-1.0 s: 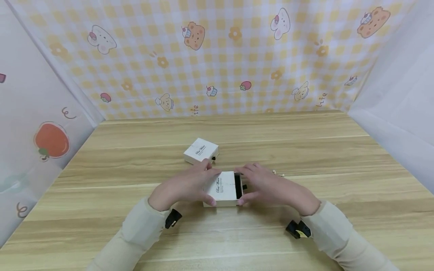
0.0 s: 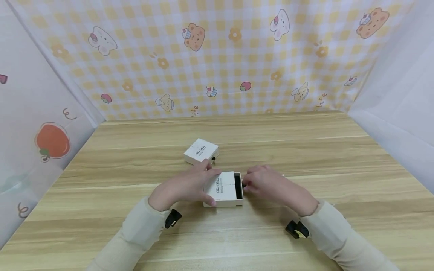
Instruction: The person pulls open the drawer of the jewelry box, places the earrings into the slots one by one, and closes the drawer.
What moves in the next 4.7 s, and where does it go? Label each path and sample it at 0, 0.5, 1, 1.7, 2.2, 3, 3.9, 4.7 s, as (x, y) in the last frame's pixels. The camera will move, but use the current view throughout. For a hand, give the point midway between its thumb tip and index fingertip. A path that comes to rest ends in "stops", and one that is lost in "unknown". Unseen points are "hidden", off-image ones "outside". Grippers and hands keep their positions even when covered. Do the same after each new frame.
left hand: (216, 188) (217, 188) (218, 188) (222, 189) (223, 190) (223, 190) (223, 188) (225, 186)

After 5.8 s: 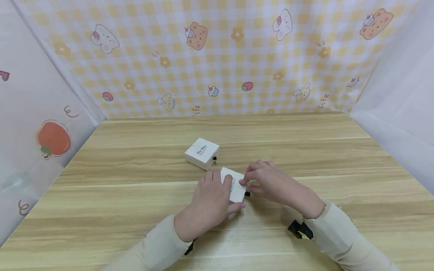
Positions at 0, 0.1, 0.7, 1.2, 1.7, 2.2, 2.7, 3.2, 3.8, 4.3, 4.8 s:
white jewelry box with drawer: (233, 185) (234, 185) (236, 183) (238, 182) (241, 180) (242, 179) (242, 178) (242, 178) (243, 173) (245, 169) (247, 165)
left hand: (233, 195) (233, 195) (235, 190) (236, 188) (235, 185) (234, 184) (235, 184) (235, 183) (235, 177) (237, 171) (238, 167)
right hand: (244, 190) (245, 191) (246, 191) (249, 191) (251, 190) (252, 191) (253, 191) (253, 189) (253, 185) (255, 178) (257, 174)

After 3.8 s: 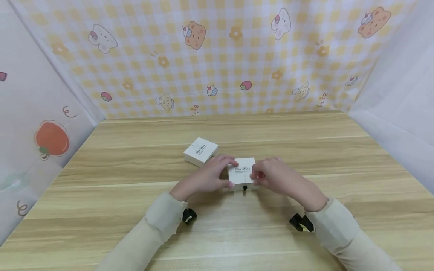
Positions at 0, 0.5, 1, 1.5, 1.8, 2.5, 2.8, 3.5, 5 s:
white jewelry box with drawer: (242, 172) (244, 168) (245, 164) (247, 161) (247, 159) (248, 156) (249, 154) stops
left hand: (234, 177) (236, 170) (237, 166) (239, 163) (240, 161) (241, 156) (241, 154) unknown
right hand: (252, 184) (254, 178) (256, 173) (256, 170) (257, 168) (257, 163) (258, 161) (257, 158) (244, 153)

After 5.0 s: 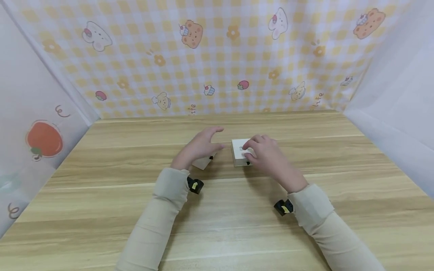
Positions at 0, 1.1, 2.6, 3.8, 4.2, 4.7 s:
white jewelry box with drawer: (201, 160) (198, 153) (198, 154) (202, 166) (206, 171) (212, 177)
left hand: (222, 136) (191, 145) (193, 147) (195, 160) (199, 166) (204, 175)
right hand: (242, 153) (198, 157) (199, 161) (206, 171) (210, 174) (217, 178)

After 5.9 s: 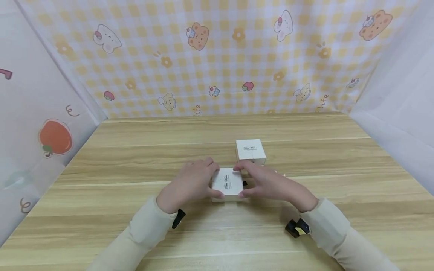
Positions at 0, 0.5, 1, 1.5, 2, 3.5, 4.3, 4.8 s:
left hand: (218, 187) (219, 189) (229, 186) (238, 186) stops
right hand: (234, 183) (235, 186) (235, 185) (237, 182) (245, 183) (246, 188) (249, 187) (252, 187)

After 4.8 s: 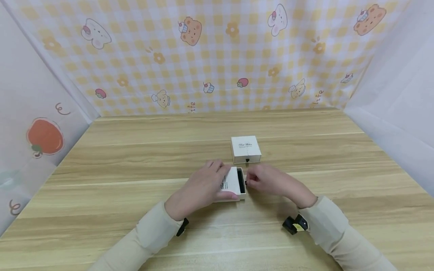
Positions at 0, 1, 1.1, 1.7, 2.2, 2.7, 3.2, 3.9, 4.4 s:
right hand: (247, 184) (253, 184) (253, 184) (252, 185) (245, 190) (248, 191) (248, 191) (254, 192) (259, 191)

